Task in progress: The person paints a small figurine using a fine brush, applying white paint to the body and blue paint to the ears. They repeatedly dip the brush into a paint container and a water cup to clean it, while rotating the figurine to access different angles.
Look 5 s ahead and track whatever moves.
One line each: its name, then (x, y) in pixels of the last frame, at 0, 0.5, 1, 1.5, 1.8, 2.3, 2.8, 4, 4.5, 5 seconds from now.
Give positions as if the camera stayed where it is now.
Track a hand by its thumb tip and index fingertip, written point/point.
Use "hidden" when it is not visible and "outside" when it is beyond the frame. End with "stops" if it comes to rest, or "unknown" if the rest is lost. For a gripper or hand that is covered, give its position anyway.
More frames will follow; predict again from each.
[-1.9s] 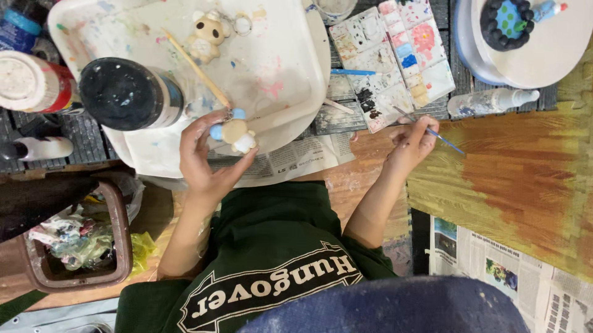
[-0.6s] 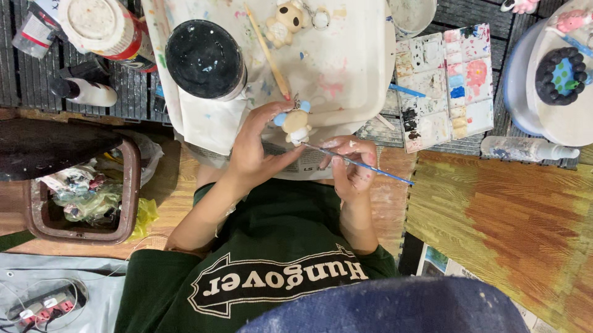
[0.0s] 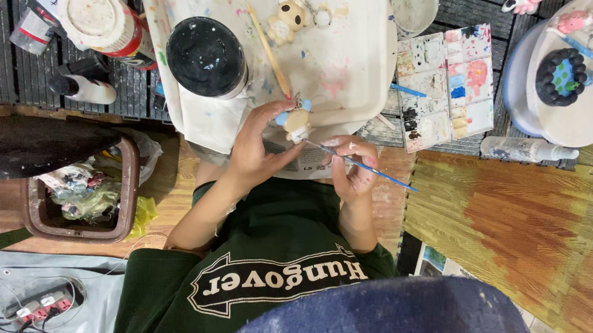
small figurine keychain with blue ears: (296, 123) (296, 123) (297, 122) (297, 122) (297, 122) (298, 122) (298, 123) (300, 142) (305, 142) (296, 138)
fine paintbrush with blue handle: (361, 165) (362, 160) (368, 153) (366, 154) (369, 151) (365, 152) (370, 151) (363, 141) (357, 130) (414, 141)
left hand: (301, 143)/(285, 103) (303, 143)/(285, 104) (304, 142)/(284, 105) (302, 143)/(286, 104) (304, 142)/(285, 103) (304, 142)/(281, 105) (303, 145)/(287, 105) (306, 173)/(272, 112) (314, 171)/(289, 111) (295, 171)/(265, 93)
right hand: (335, 154)/(347, 148) (338, 151)/(347, 147) (350, 147)/(358, 142) (346, 149)/(353, 145) (351, 146)/(359, 140) (344, 148)/(351, 143) (351, 146)/(360, 141) (339, 144)/(349, 130) (320, 133)/(342, 126) (391, 124)/(391, 115)

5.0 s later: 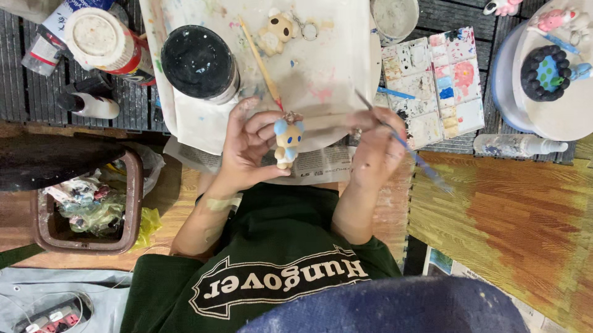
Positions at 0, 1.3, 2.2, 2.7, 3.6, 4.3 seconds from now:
fine paintbrush with blue handle: (400, 141) (369, 155) (377, 149) (373, 155) (390, 154) (369, 154)
left hand: (288, 173)/(255, 101) (302, 156)/(268, 113) (302, 156)/(270, 113) (303, 153)/(274, 114) (304, 154)/(273, 113) (297, 168)/(267, 113)
right hand: (378, 125)/(377, 117) (347, 156)/(348, 149) (361, 146)/(361, 141) (349, 152)/(349, 149) (373, 144)/(370, 145) (351, 157)/(348, 149)

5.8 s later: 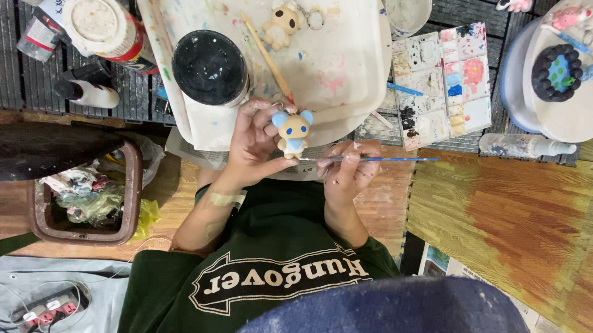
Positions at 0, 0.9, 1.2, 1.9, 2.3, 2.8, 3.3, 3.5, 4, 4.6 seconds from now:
fine paintbrush with blue handle: (369, 159) (366, 156) (367, 155) (371, 159) (365, 158) (367, 158) (364, 157) (370, 157) (353, 155) (345, 152)
left hand: (294, 164)/(269, 107) (294, 165)/(267, 105) (294, 166)/(266, 106) (296, 167)/(272, 101) (295, 167)/(270, 102) (296, 167)/(269, 101) (295, 167)/(269, 101) (295, 167)/(269, 101) (302, 163)/(272, 111) (305, 157)/(278, 118)
right hand: (354, 153)/(354, 148) (346, 150)/(348, 145) (347, 149)/(348, 144) (350, 153)/(355, 145) (342, 154)/(345, 146) (346, 152)/(350, 145) (341, 151)/(344, 146) (352, 153)/(355, 146) (344, 136)/(339, 129) (329, 141)/(331, 137)

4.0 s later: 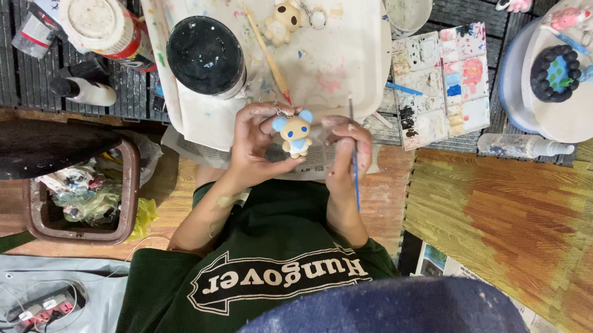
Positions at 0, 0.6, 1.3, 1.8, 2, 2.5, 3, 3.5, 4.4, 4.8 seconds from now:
small figurine keychain with blue ears: (295, 133) (299, 138) (282, 130) (293, 124) (293, 122) (300, 113) (316, 111) (318, 110) (306, 115) (310, 115)
fine paintbrush with blue handle: (355, 154) (347, 151) (370, 147) (381, 130) (374, 124) (379, 127) (471, 150) (470, 144) (390, 151) (387, 157)
left hand: (303, 161)/(274, 109) (306, 155)/(279, 116) (292, 141)/(260, 115) (303, 147)/(264, 93) (300, 150)/(265, 88) (296, 144)/(276, 76) (300, 139)/(290, 78) (303, 134)/(294, 71) (314, 143)/(288, 89) (316, 143)/(292, 94)
right hand: (345, 134)/(341, 127) (330, 139)/(333, 135) (359, 125)/(351, 114) (364, 119)/(362, 113) (360, 117)/(363, 113) (363, 120)/(363, 116) (452, 134)/(454, 136) (451, 129)/(450, 133) (361, 141)/(364, 137) (351, 142)/(360, 136)

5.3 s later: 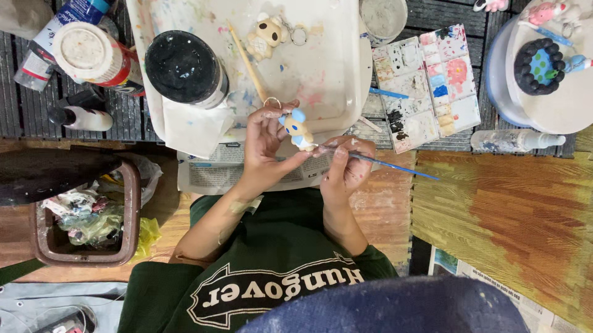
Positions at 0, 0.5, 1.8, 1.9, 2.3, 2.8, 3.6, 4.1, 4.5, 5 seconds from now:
small figurine keychain with blue ears: (297, 130) (298, 129) (289, 91) stops
fine paintbrush with blue handle: (376, 161) (385, 157) (392, 144) (393, 144) (399, 145) (411, 146) (335, 152) (240, 128) (237, 125) (216, 109)
paint jar with black lid: (185, 69) (185, 69) (185, 69) (185, 69) (185, 69) (185, 69) (205, 93) (210, 97) (212, 101) (205, 94)
left hand: (309, 155)/(280, 114) (309, 155)/(281, 112) (300, 112)/(275, 63) (294, 110)/(269, 59) (283, 128)/(266, 85) (232, 159)/(227, 155) (233, 124)/(156, 59) (227, 135)/(150, 60) (225, 119)/(191, 66) (234, 117)/(184, 66)
right hand: (341, 149)/(350, 144) (356, 142)/(361, 141) (362, 120)/(370, 120) (366, 119)/(372, 119) (371, 118)/(380, 116) (391, 119)/(397, 114) (328, 112)/(344, 121) (196, 126)/(223, 112) (207, 138)/(219, 116) (188, 136)/(195, 88)

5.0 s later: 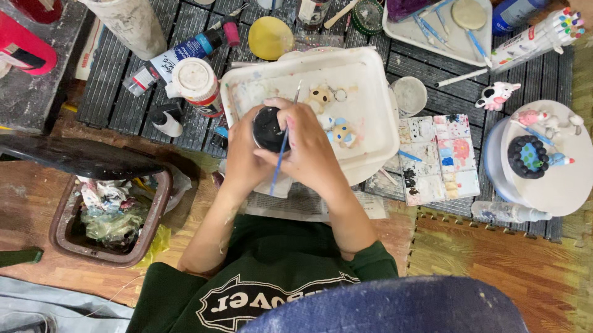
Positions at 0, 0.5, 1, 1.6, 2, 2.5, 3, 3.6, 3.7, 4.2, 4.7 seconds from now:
fine paintbrush with blue handle: (285, 139) (276, 134) (266, 136) (273, 136) (270, 140) (267, 148) (269, 140) (282, 133) (269, 140) stops
paint jar with black lid: (271, 130) (266, 132) (267, 123) (266, 118) (259, 133) (252, 136) (253, 132) (259, 125) stops
left hand: (285, 152)/(264, 109) (273, 154)/(268, 111) (277, 139)/(267, 106) (272, 131)/(264, 101) (268, 147)/(264, 118) (265, 153)/(262, 125) (266, 155)/(260, 117) (270, 150)/(256, 111) (265, 138)/(256, 106) (264, 138)/(257, 107) (265, 135)/(261, 106)
right hand: (257, 154)/(278, 121) (255, 150)/(262, 114) (245, 125)/(275, 105) (241, 120)/(269, 89) (241, 141)/(250, 109) (238, 151)/(239, 117) (239, 157)/(243, 110) (247, 144)/(271, 92) (235, 136)/(263, 92) (236, 135)/(259, 112) (237, 142)/(266, 95)

